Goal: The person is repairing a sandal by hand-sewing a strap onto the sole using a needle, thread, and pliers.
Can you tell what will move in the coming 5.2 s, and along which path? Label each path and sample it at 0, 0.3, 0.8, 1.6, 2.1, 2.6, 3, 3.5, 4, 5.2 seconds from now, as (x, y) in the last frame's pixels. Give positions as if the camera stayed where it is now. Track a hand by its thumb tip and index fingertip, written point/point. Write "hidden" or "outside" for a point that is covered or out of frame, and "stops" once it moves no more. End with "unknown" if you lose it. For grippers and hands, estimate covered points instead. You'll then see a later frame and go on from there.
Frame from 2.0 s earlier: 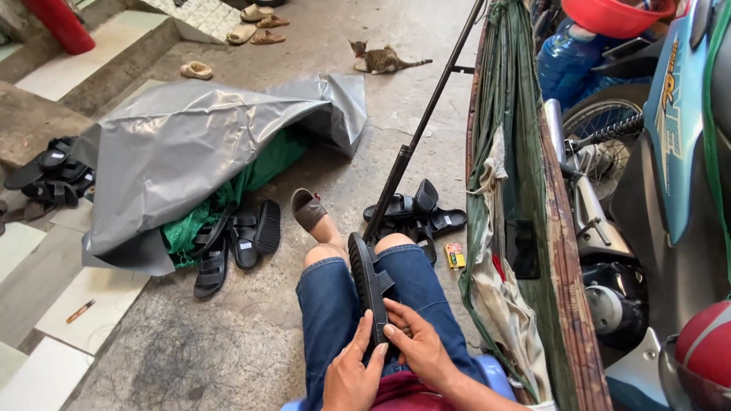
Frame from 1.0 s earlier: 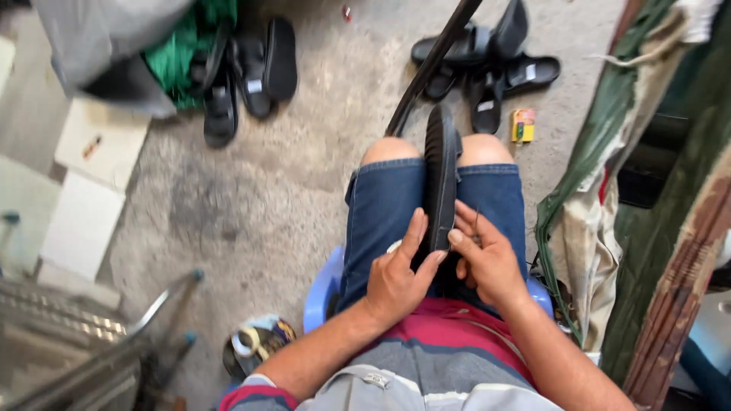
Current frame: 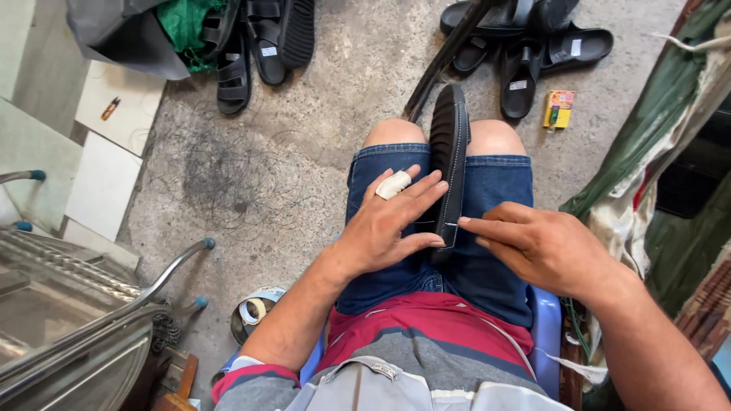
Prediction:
sewing awl needle: (455, 224) (449, 217) (449, 219) (459, 211) (455, 217) (460, 214) (457, 214) (499, 209) hidden hidden
white sewing thread: (442, 224) (442, 224) (442, 224) (442, 224) (441, 221) (454, 226) (449, 225) (469, 222) (473, 220) (461, 235)
left hand: (439, 243)/(442, 187) (433, 243)/(438, 184) (434, 243)/(438, 186) (452, 249)/(453, 186) (426, 235)/(425, 206) (430, 233)/(438, 230) (434, 233)/(439, 207) (441, 224)/(459, 194) (459, 225)/(464, 217) (414, 244)/(416, 208)
right hand: (487, 242)/(461, 219) (482, 230)/(454, 212) (484, 231)/(454, 214) (476, 221)/(463, 203) (473, 227)/(462, 199) (475, 230)/(464, 191) (475, 231)/(463, 189) (534, 237)/(512, 186) (479, 231)/(500, 164) (697, 198)/(672, 213)

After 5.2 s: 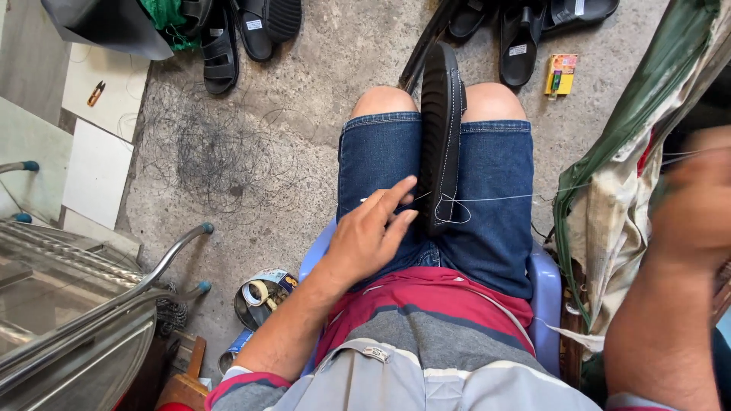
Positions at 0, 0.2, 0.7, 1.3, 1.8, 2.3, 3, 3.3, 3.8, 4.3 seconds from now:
sewing awl needle: hidden hidden (479, 182) (488, 191) (459, 194) (446, 190) (447, 191) (450, 188) (451, 185) (447, 182)
white sewing thread: (459, 207) (451, 206) (449, 192) (452, 193) (434, 194) (440, 195) (440, 195) (440, 195) (440, 195) (418, 205)
left hand: (410, 217)/(411, 180) (405, 213)/(411, 192) (414, 238)/(426, 203) (414, 205)/(437, 180) (379, 187)/(381, 165) (434, 211)/(434, 153) (438, 213)/(437, 154) (444, 212)/(441, 153) (448, 212)/(440, 148) (381, 223)/(385, 223)
right hand: (710, 156)/(682, 174) (472, 213)/(466, 190) (459, 187)/(458, 176) (460, 192)/(461, 181) (494, 212)/(464, 189) (480, 200)/(450, 188) (483, 207)/(453, 187) (477, 198)/(456, 185) (469, 192)/(461, 184) (470, 195)/(452, 170)

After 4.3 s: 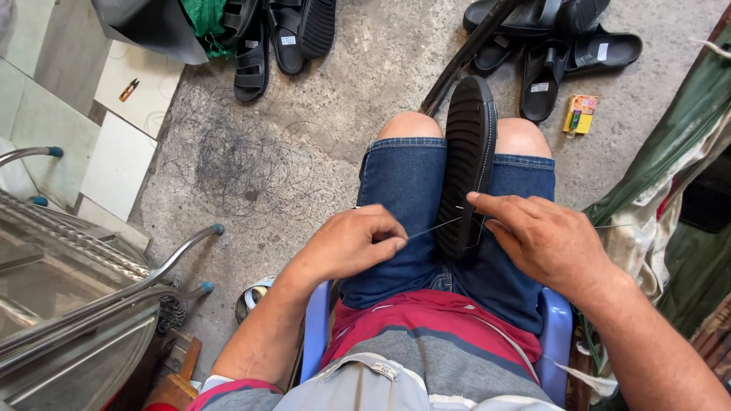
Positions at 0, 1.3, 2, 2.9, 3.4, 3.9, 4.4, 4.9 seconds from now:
sewing awl needle: (468, 208) (517, 204) (481, 215) hidden hidden hidden (509, 215) (506, 209)
white sewing thread: (435, 227) (495, 220) (467, 223) (475, 236) (464, 231) (473, 218) (469, 220) (457, 217)
left hand: (399, 242)/(403, 242) (482, 237)/(485, 188) (455, 233)/(461, 226) (454, 246)/(461, 239) (421, 236)/(428, 216) (468, 259)/(477, 221) (441, 221)/(457, 197) (366, 186)/(369, 176)
right hand: (490, 223)/(475, 197) (549, 234)/(535, 180) (483, 223)/(480, 226) (690, 255)/(669, 271) (488, 226)/(483, 216) (490, 204)/(486, 197) (482, 211)/(482, 201) (539, 240)/(514, 209)

